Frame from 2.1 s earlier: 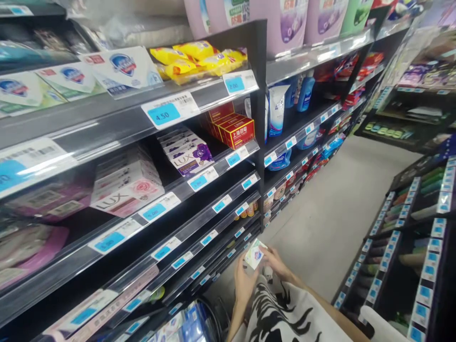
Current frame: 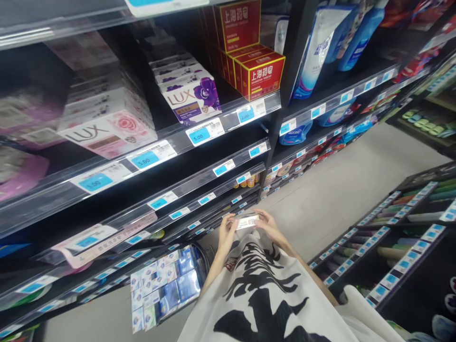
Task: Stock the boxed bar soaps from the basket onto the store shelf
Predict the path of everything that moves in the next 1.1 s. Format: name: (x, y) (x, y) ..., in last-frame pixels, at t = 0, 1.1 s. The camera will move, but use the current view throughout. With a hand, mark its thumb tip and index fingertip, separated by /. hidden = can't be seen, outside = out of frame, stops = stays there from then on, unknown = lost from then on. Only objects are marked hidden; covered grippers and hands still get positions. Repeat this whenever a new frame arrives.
white and green soap box: (247, 222) (238, 217)
left hand: (238, 219)/(235, 216) (246, 224)/(241, 218)
right hand: (254, 222)/(253, 211) (244, 227)/(242, 216)

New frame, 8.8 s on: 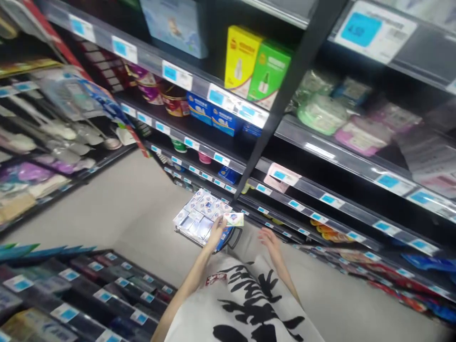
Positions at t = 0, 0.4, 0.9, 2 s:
white and green soap box: (234, 219) (253, 243) (249, 247) (248, 244)
left hand: (227, 220)/(226, 218) (246, 239)/(247, 237) (241, 239)/(242, 237) (243, 245)/(242, 238)
right hand: (262, 233)/(262, 230) (255, 242)/(258, 236) (254, 252)/(252, 243) (254, 242)/(253, 240)

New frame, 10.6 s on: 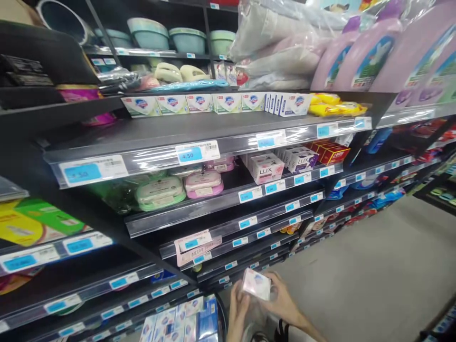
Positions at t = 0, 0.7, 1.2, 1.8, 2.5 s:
white and pink soap box: (256, 284) (252, 283) (252, 286) (252, 287) (277, 291)
left hand: (246, 295)/(241, 283) (240, 289)/(236, 278) (248, 307)/(235, 287) (248, 303)/(237, 286) (274, 305)/(271, 287)
right hand: (262, 302)/(260, 279) (262, 293)/(260, 266) (264, 295)/(259, 268) (262, 294)/(262, 269) (285, 298)/(284, 284)

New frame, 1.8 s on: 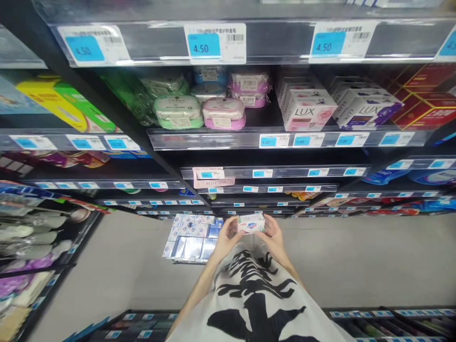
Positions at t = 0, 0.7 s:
white and pink soap box: (251, 223) (270, 234)
left hand: (243, 231)/(239, 218) (265, 241)/(267, 230)
right hand: (257, 231)/(264, 215) (276, 241)/(279, 232)

